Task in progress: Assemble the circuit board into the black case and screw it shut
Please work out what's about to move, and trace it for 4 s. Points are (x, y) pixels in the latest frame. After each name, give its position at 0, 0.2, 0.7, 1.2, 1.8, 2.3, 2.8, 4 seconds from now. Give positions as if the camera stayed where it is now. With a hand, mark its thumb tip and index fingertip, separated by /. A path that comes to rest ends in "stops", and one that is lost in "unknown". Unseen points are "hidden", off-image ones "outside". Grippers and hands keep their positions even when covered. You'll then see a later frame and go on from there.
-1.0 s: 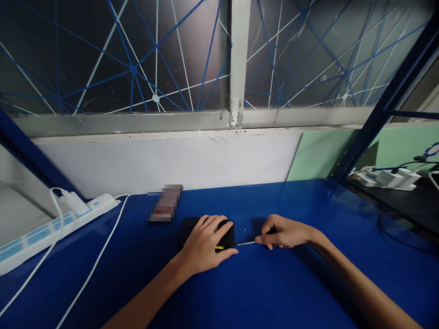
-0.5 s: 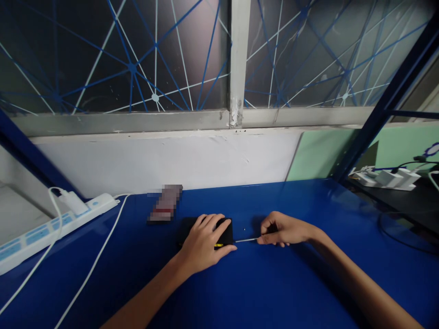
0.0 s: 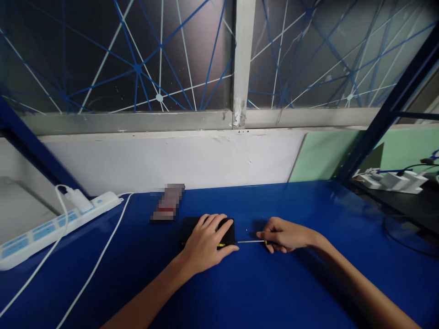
left hand: (237, 247)/(235, 222) (236, 245)/(233, 221) (235, 244)/(231, 220) (234, 244)/(232, 220) (235, 244)/(233, 221) (232, 242)/(238, 241) stops
right hand: (255, 236)/(273, 254) (255, 237)/(270, 252) (255, 246)/(263, 239) (261, 249)/(266, 244) (258, 235)/(263, 240) (259, 247)/(264, 238) (260, 242)/(268, 242) (259, 239)/(265, 241)

